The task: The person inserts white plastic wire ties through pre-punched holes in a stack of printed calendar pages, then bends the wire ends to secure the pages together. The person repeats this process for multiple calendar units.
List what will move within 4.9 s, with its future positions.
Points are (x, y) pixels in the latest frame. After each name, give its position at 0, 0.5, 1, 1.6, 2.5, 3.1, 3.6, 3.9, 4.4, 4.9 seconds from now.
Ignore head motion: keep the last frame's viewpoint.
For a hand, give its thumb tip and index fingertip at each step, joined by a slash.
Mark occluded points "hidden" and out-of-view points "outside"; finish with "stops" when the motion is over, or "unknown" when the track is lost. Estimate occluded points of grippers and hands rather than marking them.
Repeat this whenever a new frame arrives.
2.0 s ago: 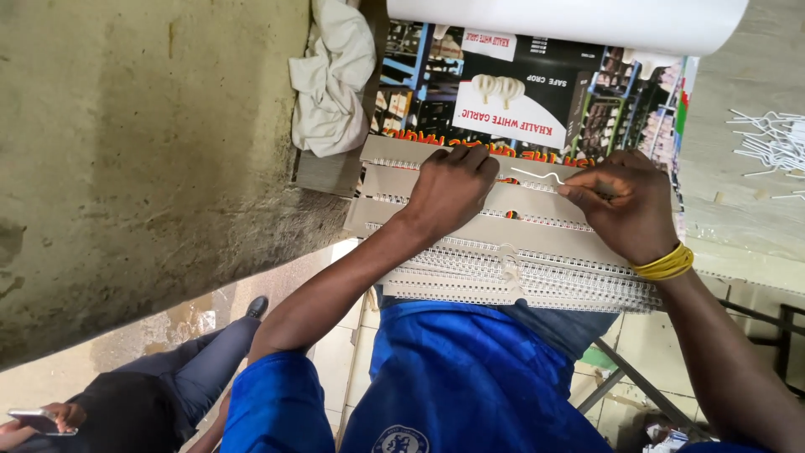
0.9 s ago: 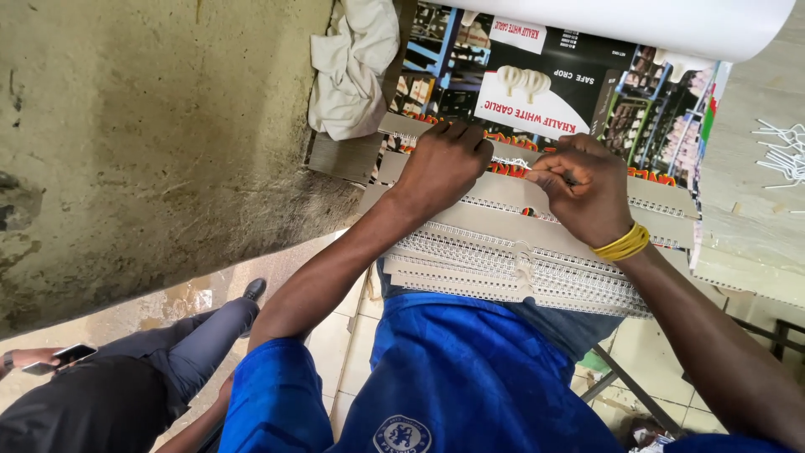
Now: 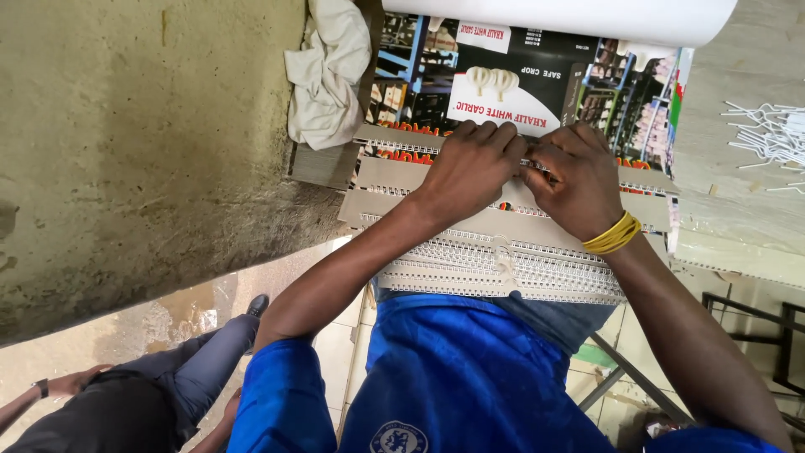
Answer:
white wire hanger: (528, 164) (532, 160) (529, 165) (523, 162) (530, 160) (522, 148) hidden hidden hidden hidden
spiral-bound garlic calendar: (518, 88) (508, 84) (510, 83) (506, 84) (510, 88) (510, 80) (542, 34) (560, 9) stops
left hand: (501, 150)/(505, 157) (495, 155)/(504, 156) (482, 162)/(502, 160) (487, 155)/(503, 156) (499, 146)/(505, 150) (486, 133)/(510, 110) (494, 161)/(510, 136) (458, 172)/(465, 145) (483, 192)/(489, 176) (476, 209)/(481, 190)
right hand: (522, 159)/(529, 153) (529, 156)/(531, 158) (527, 160)/(531, 164) (527, 160)/(529, 158) (540, 156)/(534, 148) (533, 143)/(547, 138) unknown

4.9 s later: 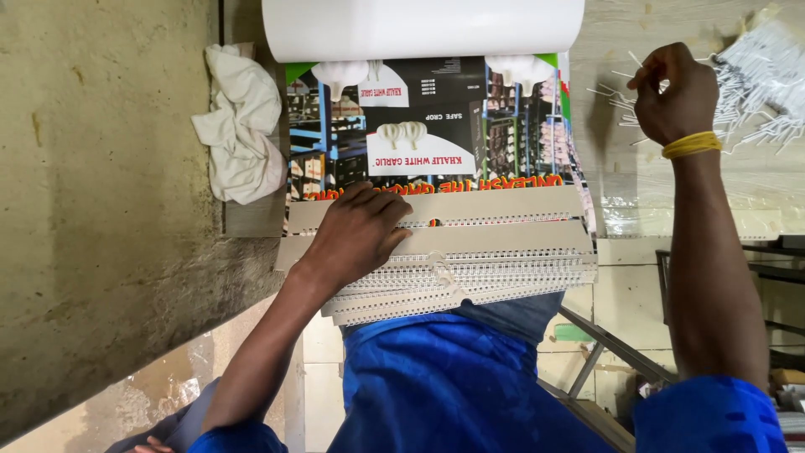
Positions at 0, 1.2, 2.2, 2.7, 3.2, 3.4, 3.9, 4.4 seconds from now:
white wire hanger: (654, 78) (474, 206) (430, 212) (430, 210) (438, 209) (439, 211) (441, 214) (429, 212)
left hand: (406, 232)/(406, 213) (390, 222)/(400, 223) (369, 206)/(374, 222) (372, 201)/(376, 217) (371, 212)/(382, 214) stops
right hand: (646, 78)/(645, 75) (476, 207)/(484, 205) (433, 220)/(443, 214) (421, 221)/(430, 203) (443, 210)/(445, 208) (441, 215)/(444, 213) (470, 213)/(467, 211) (457, 212)/(454, 215)

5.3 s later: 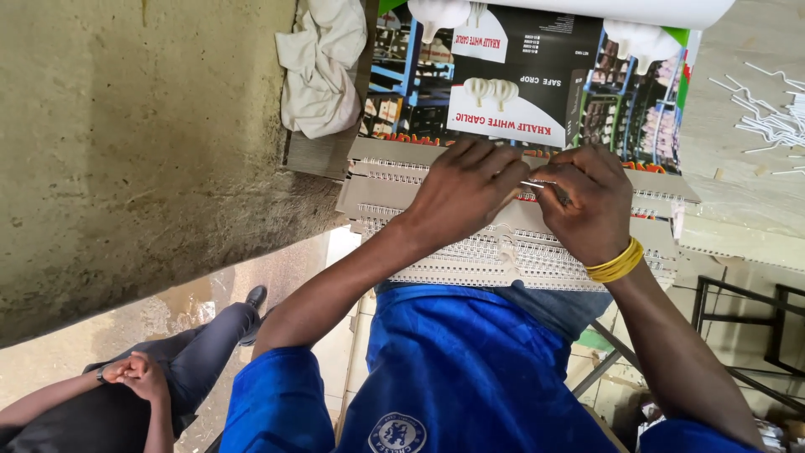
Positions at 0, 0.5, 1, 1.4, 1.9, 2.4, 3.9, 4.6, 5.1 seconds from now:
white wire hanger: (528, 184) (540, 184) (541, 183) (528, 182) (507, 179) (495, 175) (538, 174) (532, 177) (540, 175)
left hand: (510, 174)/(514, 172) (515, 181)/(530, 177) (507, 185)/(523, 184) (499, 175)/(514, 173) (439, 178)/(452, 176) (447, 171)/(454, 177) (502, 173)/(522, 167) (502, 166)/(513, 170) (509, 164)/(522, 168)
right hand: (536, 173)/(536, 178) (543, 174)/(547, 181) (536, 172)/(545, 184) (529, 175)/(536, 181) (528, 183)/(524, 185) (527, 177)/(514, 182) (538, 168)/(546, 173) stops

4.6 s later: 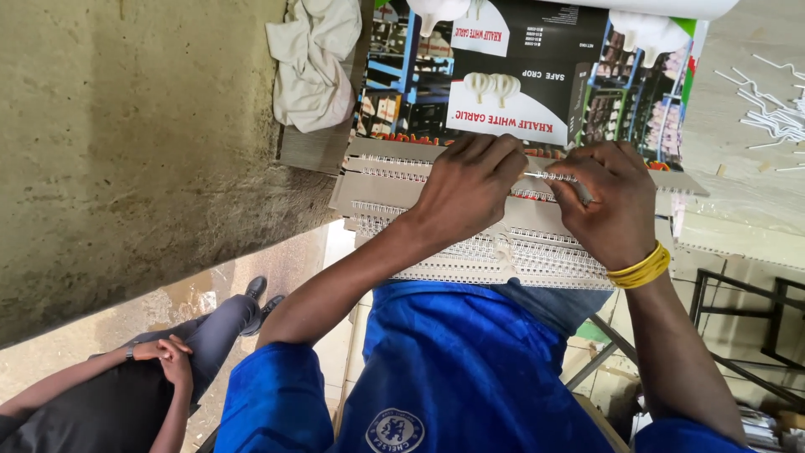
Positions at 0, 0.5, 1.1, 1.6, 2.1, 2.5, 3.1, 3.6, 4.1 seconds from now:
white wire hanger: hidden hidden hidden hidden hidden hidden hidden outside (587, 181)
spiral-bound garlic calendar: (519, 91) (524, 92) (524, 89) (528, 89) outside stops
spiral-bound garlic calendar: (528, 216) (528, 216) (528, 216) (528, 216) (528, 216) (528, 216) (528, 216) (528, 216) (541, 85)
left hand: (502, 163)/(513, 167) (509, 161)/(523, 164) (483, 163)/(533, 137) (489, 160)/(536, 142) (487, 180)/(495, 168) (519, 188)/(521, 189) (500, 202)/(500, 192) (484, 203)/(479, 191) (465, 186)/(473, 178)
right hand: (553, 172)/(554, 168) (553, 166)/(551, 171) (552, 166)/(568, 160) (543, 182)/(550, 172) outside (791, 91)/(785, 87) (776, 93)/(781, 86) outside (610, 183)/(593, 165)

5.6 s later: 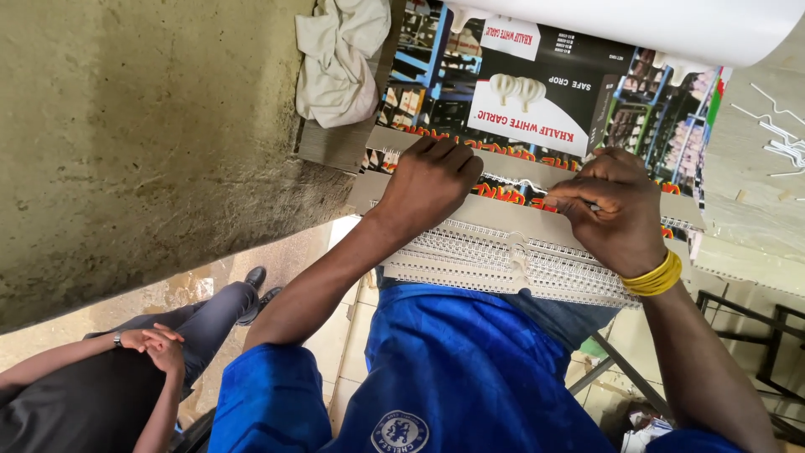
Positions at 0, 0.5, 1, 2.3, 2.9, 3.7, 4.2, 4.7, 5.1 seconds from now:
white wire hanger: (525, 182) (522, 173) (557, 184) (554, 185) (558, 176) (573, 177) (549, 146) hidden hidden
spiral-bound garlic calendar: (543, 96) (548, 98) (560, 100) (561, 102) (569, 106) (571, 105) (575, 58) outside outside
left hand: (452, 170)/(458, 179) (483, 155)/(489, 169) (536, 167)/(540, 176) (523, 176)/(537, 177) (551, 165)/(543, 157) (561, 183)/(563, 166) (500, 141)/(566, 104) (513, 122)/(547, 105) (517, 147)/(522, 147)
right hand: (549, 194)/(548, 194) (545, 188)/(558, 173) (555, 180)/(563, 179) (569, 173)/(569, 184) (571, 171)/(575, 177) (574, 168)/(578, 172) (574, 150)/(585, 142) outside (790, 95)/(781, 90)

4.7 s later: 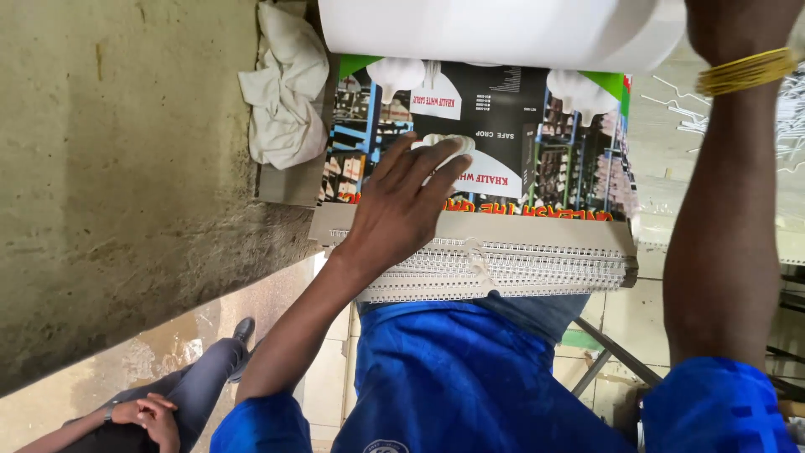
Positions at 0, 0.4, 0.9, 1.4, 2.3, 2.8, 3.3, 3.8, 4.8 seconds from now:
white wire hanger: hidden hidden (677, 83) (555, 186) (504, 237) (500, 238) (479, 235) (459, 229) (493, 237)
left hand: (438, 178)/(464, 160) (451, 195)/(455, 194) (442, 235)/(441, 221) (437, 221)/(435, 225) (440, 225)/(443, 234) (434, 228)/(443, 237) (398, 211)/(406, 222) (405, 209)/(409, 229) (464, 234)/(476, 237)
right hand: (677, 17)/(667, 3) (694, 95)/(686, 92) (681, 96)/(699, 102) (583, 191)/(578, 186) (518, 243)/(526, 246) (514, 240)/(519, 246) (491, 236)/(495, 241) (467, 228)/(473, 233) (492, 222)/(497, 231)

